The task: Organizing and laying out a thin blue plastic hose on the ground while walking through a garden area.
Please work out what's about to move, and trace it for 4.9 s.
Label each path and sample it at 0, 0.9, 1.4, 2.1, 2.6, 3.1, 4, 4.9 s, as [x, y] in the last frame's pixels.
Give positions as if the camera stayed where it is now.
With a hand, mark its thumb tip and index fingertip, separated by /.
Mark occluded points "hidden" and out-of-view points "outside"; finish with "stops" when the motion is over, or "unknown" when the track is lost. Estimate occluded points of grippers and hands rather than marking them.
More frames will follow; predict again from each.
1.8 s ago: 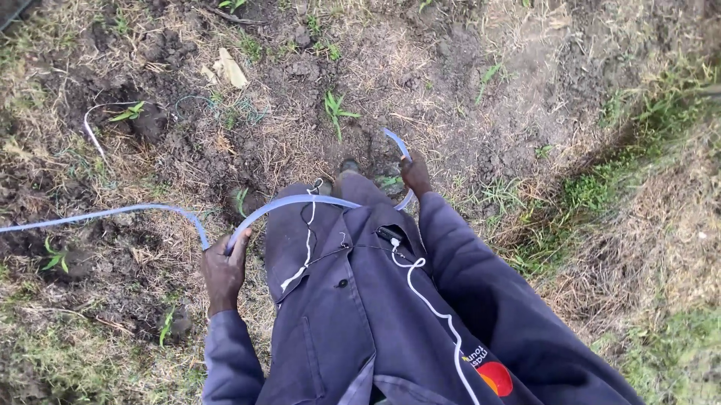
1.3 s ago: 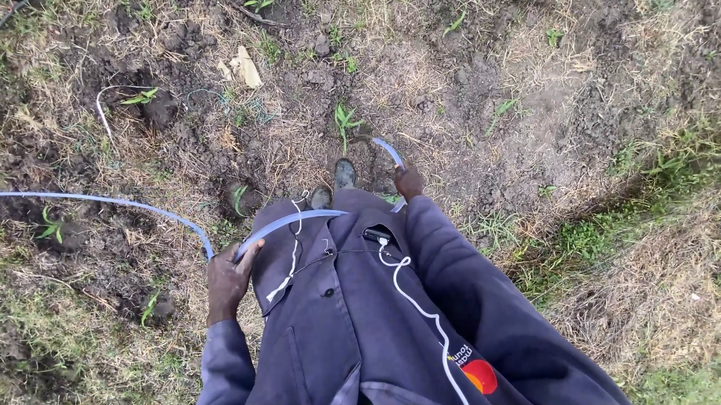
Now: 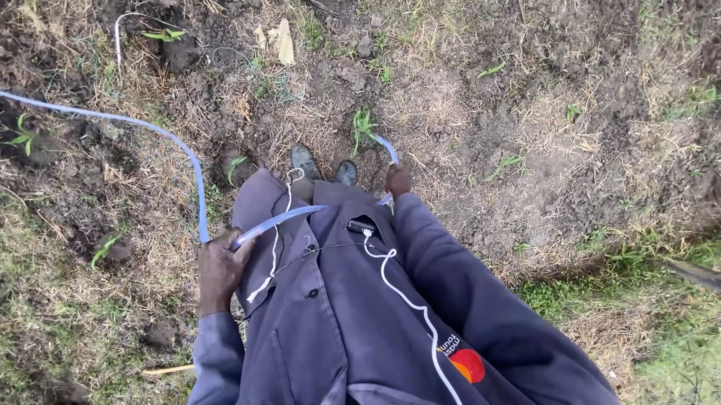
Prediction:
thin blue plastic hose: [276, 220] [273, 228] [274, 228] [277, 229] [279, 231] [280, 236] [282, 236] [290, 237]
left hand: [250, 244]/[247, 251] [254, 249]/[249, 255] [255, 250]/[251, 252] [261, 249]/[258, 251] [265, 251]/[261, 253] [266, 257]/[262, 258] [266, 259]/[263, 260] [278, 258]/[274, 261]
right hand: [389, 165]/[391, 166] [391, 156]/[392, 154] [394, 158]/[394, 158] [399, 154]/[399, 153] [393, 171]/[395, 172] [381, 157]/[382, 156] [382, 163]/[382, 163] [405, 170]/[403, 171]

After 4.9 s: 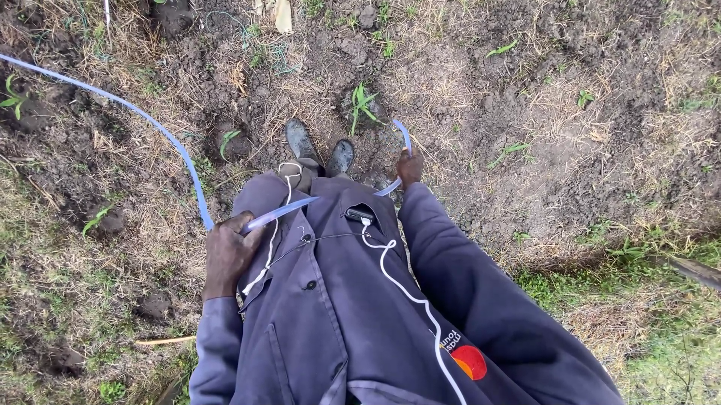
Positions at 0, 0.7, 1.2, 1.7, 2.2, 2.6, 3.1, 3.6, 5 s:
thin blue plastic hose: [276, 213] [283, 202] [260, 169] [219, 110] [208, 64] outside outside outside outside
left hand: [260, 231]/[255, 235] [274, 216]/[267, 221] [234, 168]/[230, 170] [173, 97]/[171, 102] [159, 43]/[158, 57] outside outside outside outside
right hand: [401, 150]/[400, 151] [408, 156]/[408, 158] [390, 138]/[389, 146] [372, 68]/[373, 79] outside outside outside outside outside

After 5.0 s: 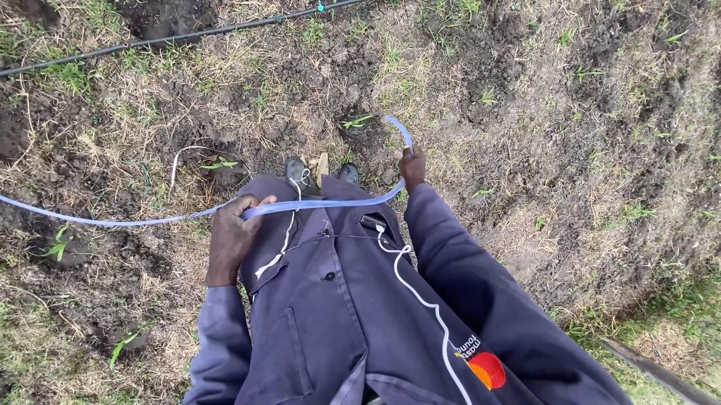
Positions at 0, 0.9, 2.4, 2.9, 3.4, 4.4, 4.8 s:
thin blue plastic hose: [287, 206] [289, 206] [299, 212] stops
left hand: [272, 204]/[260, 225] [279, 205]/[267, 224] [291, 214]/[279, 232] [298, 217]/[285, 233] [299, 214]/[286, 230] [298, 212]/[287, 226] [294, 208]/[283, 222]
right hand: [405, 149]/[401, 150] [411, 147]/[408, 149] [422, 141]/[418, 144] [428, 149]/[424, 152] [430, 150]/[426, 153] [421, 180]/[418, 184] [415, 179]/[412, 185]

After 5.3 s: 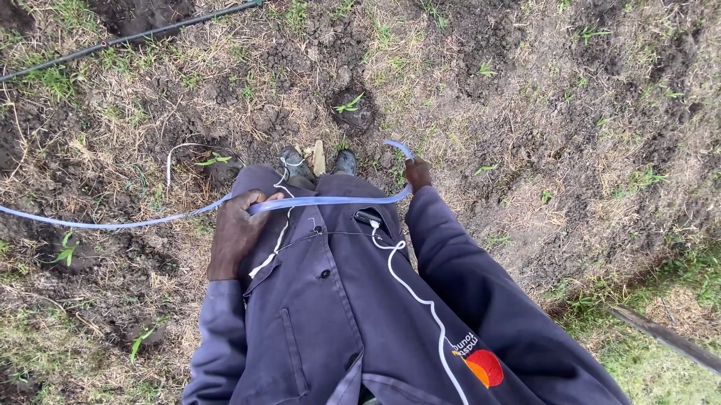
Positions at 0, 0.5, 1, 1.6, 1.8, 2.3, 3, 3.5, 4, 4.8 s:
thin blue plastic hose: [291, 202] [284, 203] [285, 202] [282, 200] [282, 197] [286, 193] [267, 173] [236, 89] outside outside
left hand: [279, 200]/[267, 217] [270, 201]/[258, 218] [268, 200]/[260, 214] [260, 199]/[253, 212] [258, 197]/[252, 209] [258, 192]/[252, 204] [233, 178]/[229, 187] [202, 75]/[201, 81] outside outside
right hand: [405, 160]/[402, 163] [398, 143]/[395, 146] [401, 148]/[398, 150] [407, 136]/[406, 137] [417, 135]/[413, 135] [434, 146]/[428, 145] [419, 87]/[416, 86] outside outside outside

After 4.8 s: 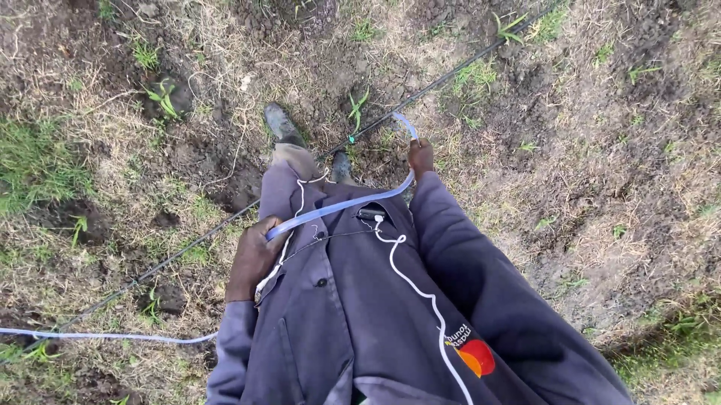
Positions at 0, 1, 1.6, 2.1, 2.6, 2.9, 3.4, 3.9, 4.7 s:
thin blue plastic hose: [306, 217] [295, 220] [304, 224] [304, 222] [302, 223] stops
left hand: [288, 235]/[286, 242] [275, 241]/[270, 247] [285, 247]/[281, 252] [282, 243]/[277, 251] [281, 246]/[276, 253] [274, 248]/[273, 252] [270, 252]/[270, 254] stops
right hand: [410, 138]/[409, 144] [397, 124]/[397, 132] [399, 114]/[398, 120] [410, 120]/[406, 125] [404, 128]/[402, 132] [396, 129]/[395, 133] [386, 137]/[387, 141] [381, 135]/[381, 140] [388, 138]/[387, 144]

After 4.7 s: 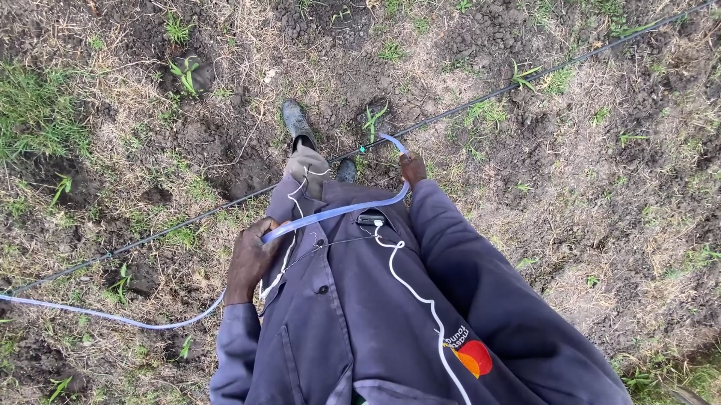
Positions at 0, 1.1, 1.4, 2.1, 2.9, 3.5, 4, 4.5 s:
thin blue plastic hose: [304, 220] [303, 223] [303, 224] [290, 237] [241, 143] [219, 105] [218, 33] outside
left hand: [284, 241]/[282, 244] [281, 236]/[282, 238] [279, 235]/[278, 236] [271, 253]/[252, 272] [201, 184]/[206, 190] [175, 140]/[180, 145] outside/[159, 22] outside
right hand: [401, 153]/[399, 159] [404, 159]/[403, 163] [407, 160]/[407, 163] [425, 141]/[425, 144] [393, 36]/[392, 48] [387, 3]/[385, 14] [380, 4]/[385, 15] [376, 37]/[381, 37]

